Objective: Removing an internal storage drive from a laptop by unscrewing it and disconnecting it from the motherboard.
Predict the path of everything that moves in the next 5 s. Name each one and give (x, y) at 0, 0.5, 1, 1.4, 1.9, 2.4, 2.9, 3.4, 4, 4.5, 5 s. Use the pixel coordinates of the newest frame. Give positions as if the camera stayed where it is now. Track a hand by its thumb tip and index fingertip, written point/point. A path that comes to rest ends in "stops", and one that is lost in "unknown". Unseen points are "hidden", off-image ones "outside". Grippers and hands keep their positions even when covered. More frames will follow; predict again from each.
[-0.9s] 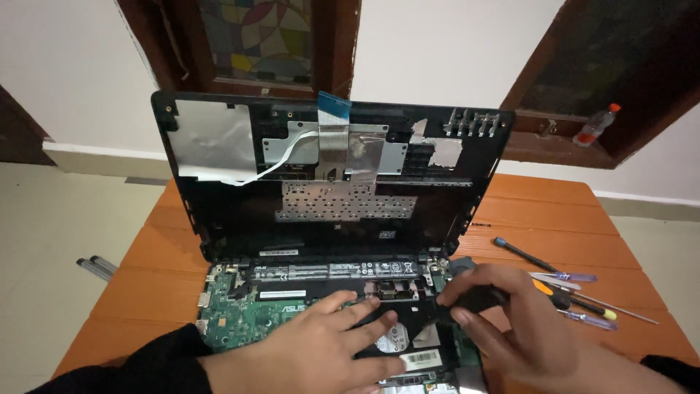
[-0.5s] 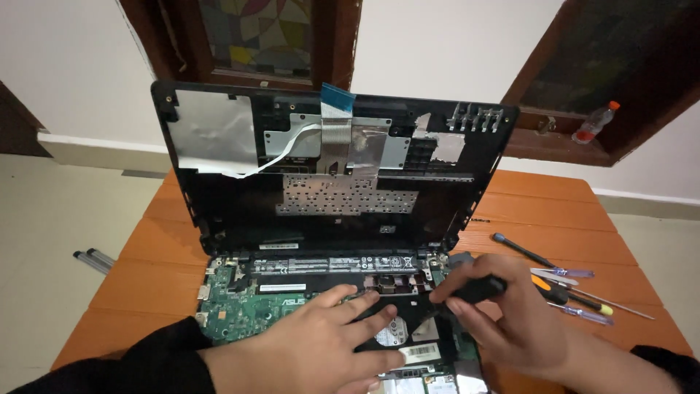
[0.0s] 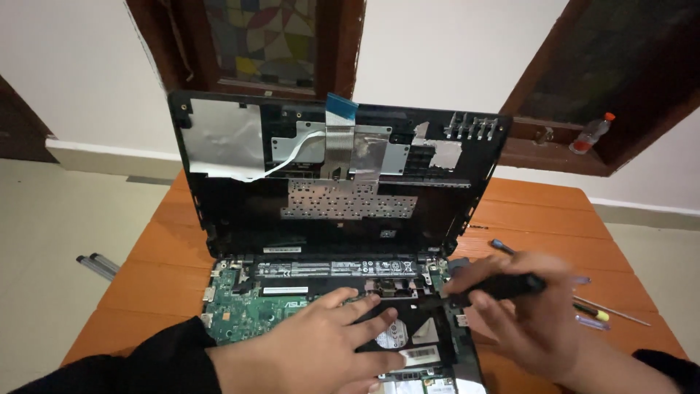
black-handled screwdriver: (494, 289) (466, 291) (463, 294) (465, 298) stops
left hand: (379, 387)/(401, 361) (379, 374)/(393, 338) (387, 352)/(389, 320) (369, 299)/(399, 312) (366, 294)/(382, 302) (370, 297)/(390, 302) (369, 304)/(384, 304) (374, 309)/(374, 314) (382, 309)/(396, 314) (375, 310)/(396, 306) (369, 307)/(384, 306)
right hand: (481, 297)/(504, 275) (454, 298)/(470, 275) (451, 300)/(465, 278) (452, 304)/(464, 278) (453, 306)/(464, 279) (450, 307)/(464, 279) stops

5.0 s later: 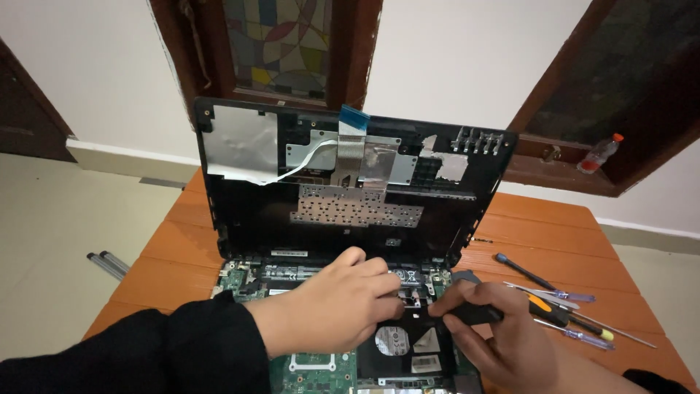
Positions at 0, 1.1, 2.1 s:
left hand: (373, 315)/(388, 316) (372, 316)/(381, 315) (376, 348)/(365, 334)

